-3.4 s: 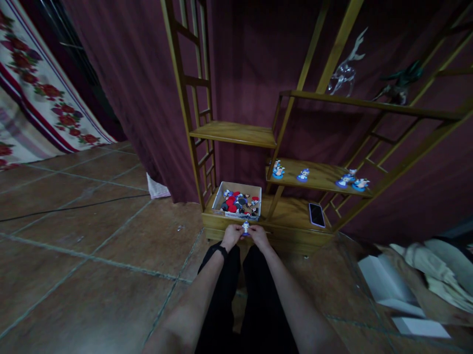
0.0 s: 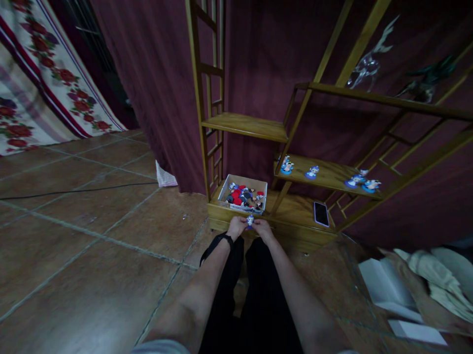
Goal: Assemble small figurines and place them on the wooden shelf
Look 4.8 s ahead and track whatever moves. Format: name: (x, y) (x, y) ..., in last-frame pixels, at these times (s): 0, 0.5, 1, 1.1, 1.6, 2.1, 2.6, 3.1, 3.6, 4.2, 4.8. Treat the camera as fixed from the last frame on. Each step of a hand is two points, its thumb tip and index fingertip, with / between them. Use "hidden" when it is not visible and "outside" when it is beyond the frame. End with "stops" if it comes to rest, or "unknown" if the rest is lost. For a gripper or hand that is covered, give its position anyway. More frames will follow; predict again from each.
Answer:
right hand: (251, 224)/(250, 227) (253, 220)/(251, 221) (254, 221)/(252, 222) (254, 221)/(252, 221) (257, 217)/(255, 217) (258, 216)/(255, 217) (258, 217)/(256, 216) (259, 217)/(259, 216) (261, 216)/(259, 216) (258, 218)/(258, 216) (255, 220)/(253, 219)

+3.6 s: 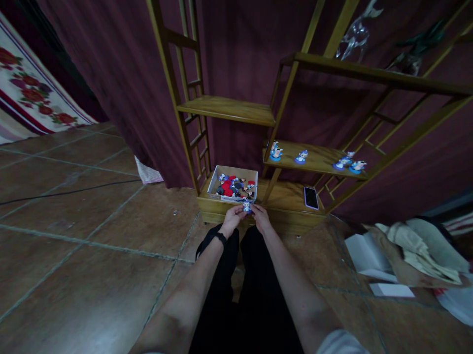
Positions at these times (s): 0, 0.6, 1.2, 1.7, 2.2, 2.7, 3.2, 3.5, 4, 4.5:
right hand: (251, 205)/(250, 206) (249, 208)/(249, 206) (246, 210)/(244, 210) stops

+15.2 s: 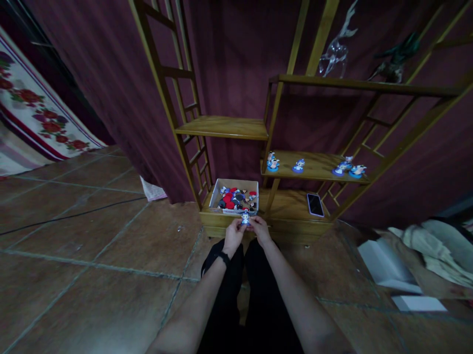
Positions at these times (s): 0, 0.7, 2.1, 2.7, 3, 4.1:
right hand: (249, 218)/(249, 220) (243, 223)/(244, 223) (242, 227)/(246, 225) stops

